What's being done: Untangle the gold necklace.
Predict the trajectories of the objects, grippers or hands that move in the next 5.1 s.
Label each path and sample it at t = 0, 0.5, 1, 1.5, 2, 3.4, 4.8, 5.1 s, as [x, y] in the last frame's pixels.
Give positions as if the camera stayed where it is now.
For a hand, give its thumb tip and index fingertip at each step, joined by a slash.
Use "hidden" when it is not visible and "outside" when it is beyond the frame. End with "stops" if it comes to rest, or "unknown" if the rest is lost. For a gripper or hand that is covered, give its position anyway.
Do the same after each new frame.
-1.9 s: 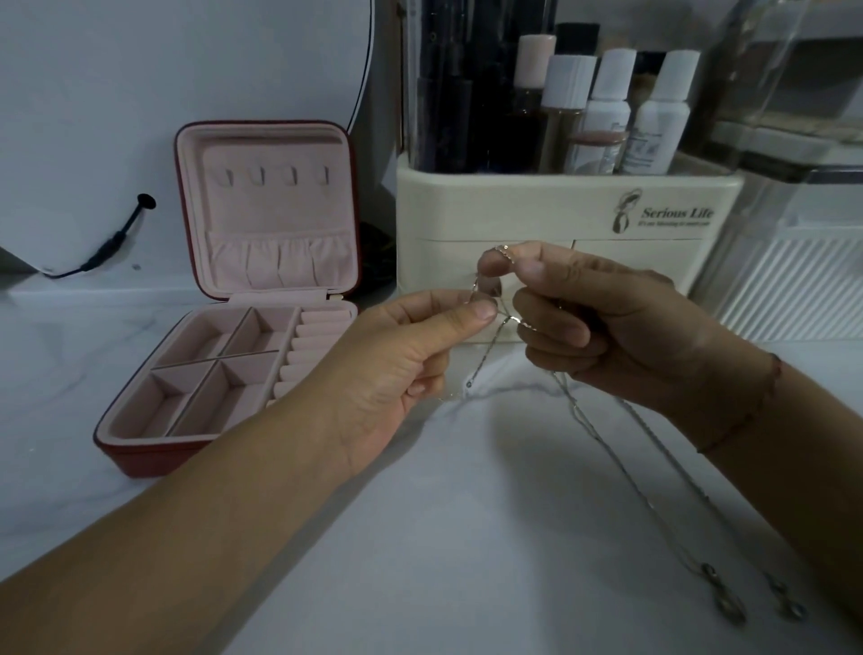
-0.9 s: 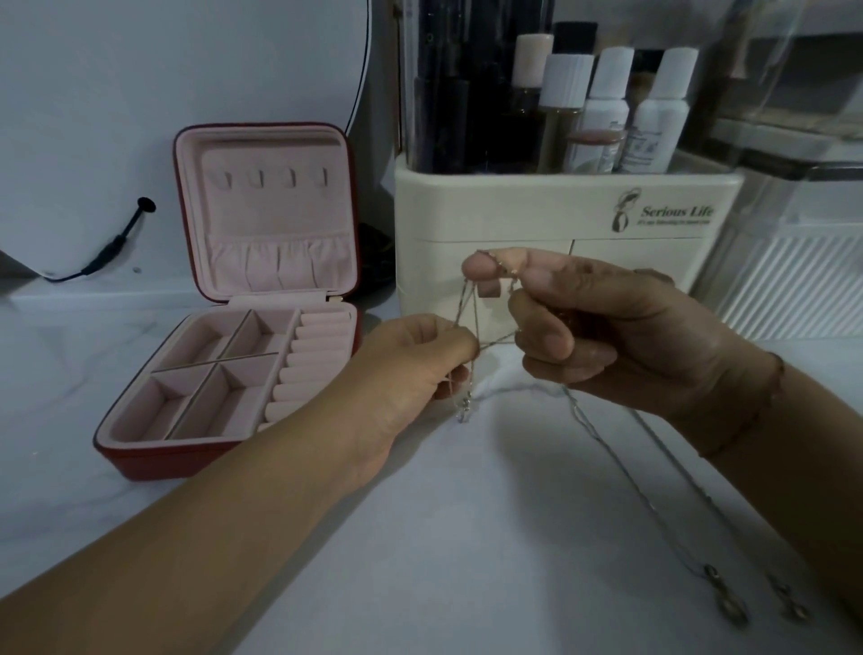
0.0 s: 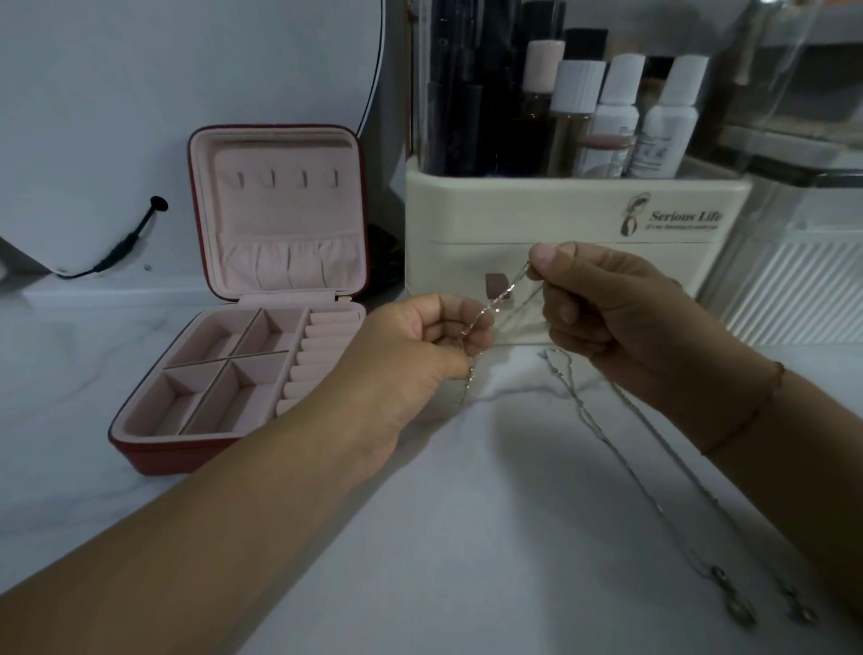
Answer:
gold chain necklace: [495, 305] [510, 289] [512, 317] [489, 303] [484, 305] [498, 316] [509, 273] [510, 288]
left hand: [465, 369]/[496, 323] [516, 387]/[487, 327] [483, 295]/[508, 314] [452, 249]/[455, 284] [458, 263]/[456, 302] [468, 279]/[473, 294] [476, 300]/[473, 314] [468, 322]/[485, 327]
right hand: [541, 253]/[542, 283] [553, 241]/[553, 270] [538, 258]/[548, 293] [514, 311]/[542, 321] [525, 297]/[513, 293] [555, 236]/[589, 276] [560, 231]/[536, 250] [564, 240]/[534, 220]

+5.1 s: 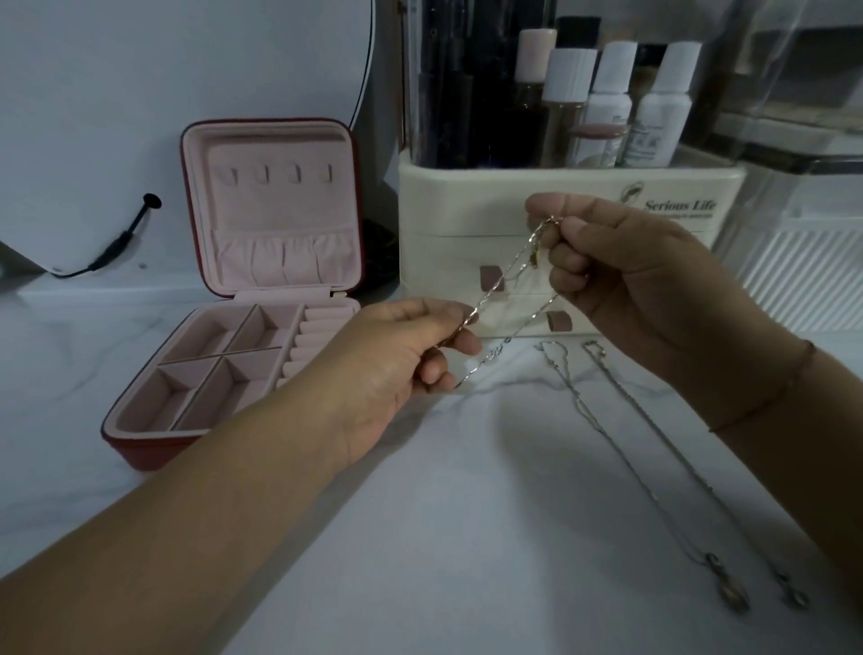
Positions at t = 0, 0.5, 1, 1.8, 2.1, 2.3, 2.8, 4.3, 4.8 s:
gold chain necklace: [504, 280] [497, 317] [487, 291] [505, 324] [494, 301] [501, 290] [500, 292] [481, 303] [483, 304]
left hand: [463, 314]/[479, 319] [481, 315]/[507, 312] [460, 295]/[472, 297] [487, 306]/[488, 303] [500, 311]/[501, 310] [466, 290]/[474, 303] [412, 230]/[409, 250] [475, 317]/[479, 321] [438, 279]/[462, 293]
right hand: [557, 231]/[527, 210] [500, 291]/[479, 273] [513, 284]/[503, 266] [521, 263]/[496, 275] [506, 262]/[495, 287] [523, 246]/[494, 265] [505, 279]/[506, 307] [500, 269]/[485, 286] [512, 275]/[508, 299]

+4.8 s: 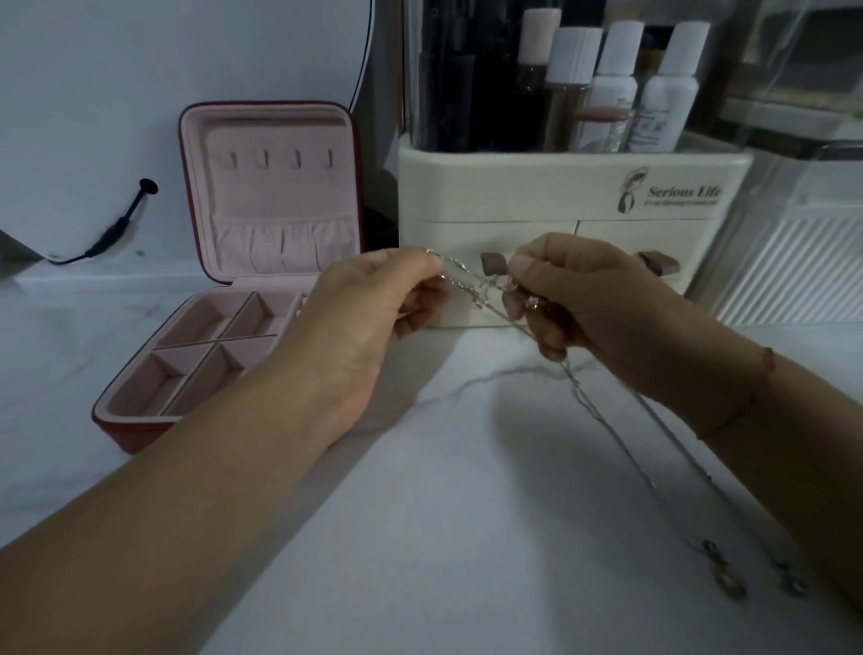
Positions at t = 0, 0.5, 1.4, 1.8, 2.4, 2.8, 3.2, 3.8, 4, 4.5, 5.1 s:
gold chain necklace: [483, 290] [502, 246] [477, 324] [488, 313] [512, 276] [521, 271] [526, 278] [525, 248] [527, 247] [524, 275] [526, 277]
left hand: [437, 265]/[462, 279] [473, 292]/[463, 320] [464, 310]/[459, 322] [461, 289]/[466, 296] [494, 336]/[487, 350] [483, 311]/[495, 341] [446, 355]/[459, 334] [484, 307]/[491, 299] [472, 290]/[476, 299] [442, 255]/[445, 300] [453, 285]/[463, 302]
right hand: [513, 262]/[508, 286] [550, 203]/[542, 231] [514, 254]/[516, 273] [504, 280]/[515, 305] [567, 200]/[559, 221] [577, 200]/[585, 222] [591, 186]/[596, 207] [592, 176]/[603, 200] [593, 176]/[606, 201] [604, 181]/[611, 200] [567, 188]/[572, 213]

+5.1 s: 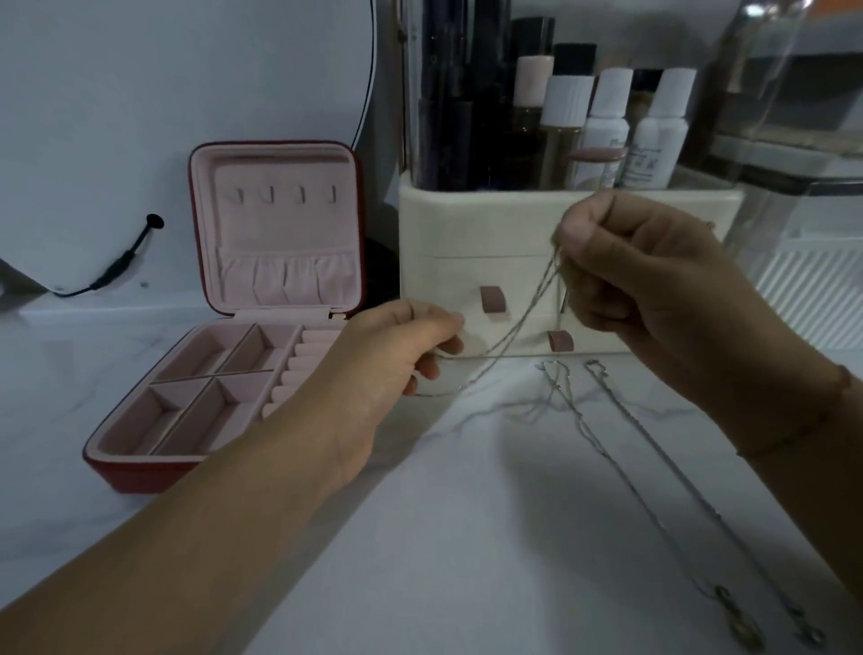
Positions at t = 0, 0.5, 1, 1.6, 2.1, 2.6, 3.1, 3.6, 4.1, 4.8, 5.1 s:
gold chain necklace: [526, 313] [484, 356] [474, 352] [486, 360] [491, 364] [483, 364] [470, 359] [492, 338] [498, 334] [488, 331] [508, 278]
left hand: [454, 320]/[464, 336] [476, 315]/[497, 349] [473, 334]/[487, 346] [479, 346]/[491, 351] [475, 344]/[488, 346] [490, 338]/[486, 341] [473, 332]/[449, 351] [469, 333]/[461, 345] [497, 344]/[498, 342] [468, 335]/[468, 341] [461, 332]/[462, 339]
right hand: [564, 229]/[570, 253] [496, 326]/[481, 326] [494, 328]/[476, 325] [504, 316]/[488, 314] [502, 314]/[478, 319] [493, 328]/[475, 325] [480, 340]/[476, 334] [512, 332]/[524, 338] [495, 329]/[501, 352] [508, 308]/[498, 335] [564, 247]/[558, 261]

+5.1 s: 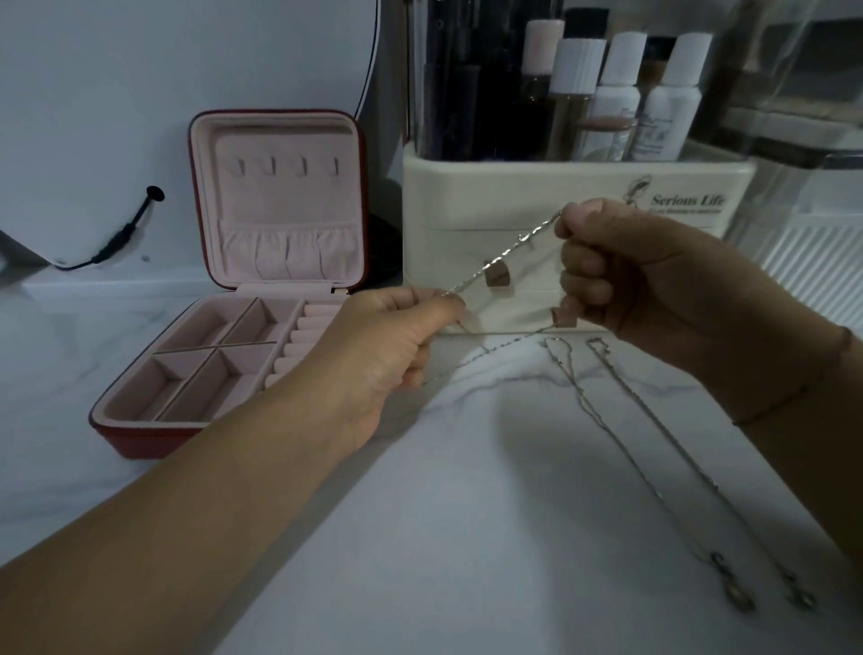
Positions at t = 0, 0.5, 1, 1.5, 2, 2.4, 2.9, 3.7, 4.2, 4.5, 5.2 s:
gold chain necklace: [512, 250] [501, 242] [505, 221] [515, 201] [515, 278] [489, 276] [502, 285] [499, 317] [490, 313] [525, 274] [517, 304]
left hand: [464, 305]/[466, 312] [446, 287]/[454, 283] [497, 357]/[495, 329] [483, 354]/[488, 330] [505, 293]/[511, 302] [458, 268]/[480, 273] [453, 280]/[477, 276] [497, 303]/[503, 302] [466, 292]/[497, 304] [476, 317]/[493, 332] [461, 265]/[473, 276]
right hand: [571, 216]/[564, 232] [560, 222]/[533, 243] [580, 201]/[545, 206] [594, 194]/[558, 188] [523, 278]/[491, 284] [512, 281]/[505, 271] [526, 265]/[504, 249] [507, 275]/[499, 270] [516, 276]/[497, 298] [578, 193]/[561, 225] [554, 240]/[545, 274]

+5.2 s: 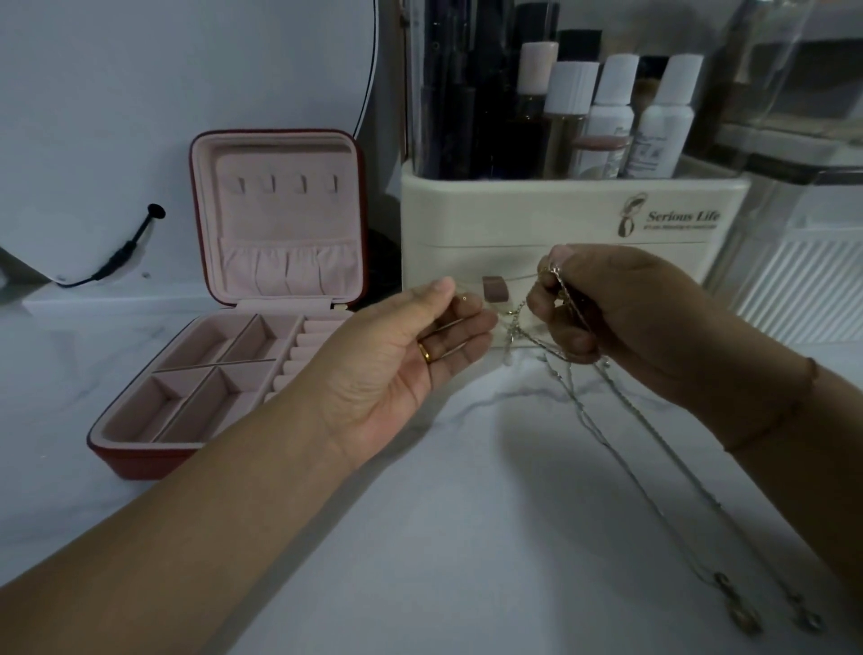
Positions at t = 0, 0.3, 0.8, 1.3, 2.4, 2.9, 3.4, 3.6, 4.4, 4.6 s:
gold chain necklace: [515, 320] [498, 327] [507, 336] [515, 238] [519, 317] [507, 375] [495, 374] [487, 369] [489, 379] [494, 375]
left hand: [459, 282]/[471, 293] [440, 267]/[444, 290] [433, 256]/[427, 305] [482, 312]/[496, 311] [506, 293]/[513, 317] [496, 321]/[504, 325] [509, 329]/[512, 330] [492, 312]/[503, 317] [486, 314]/[506, 346] [487, 320]/[501, 329]
right hand: [551, 257]/[543, 291] [536, 280]/[542, 331] [551, 251]/[556, 279] [575, 216]/[582, 250] [517, 260]/[480, 298] [498, 299]/[490, 314] [500, 300]/[489, 300] [501, 309]/[488, 301] [497, 345]/[484, 349] [499, 325]/[494, 331]

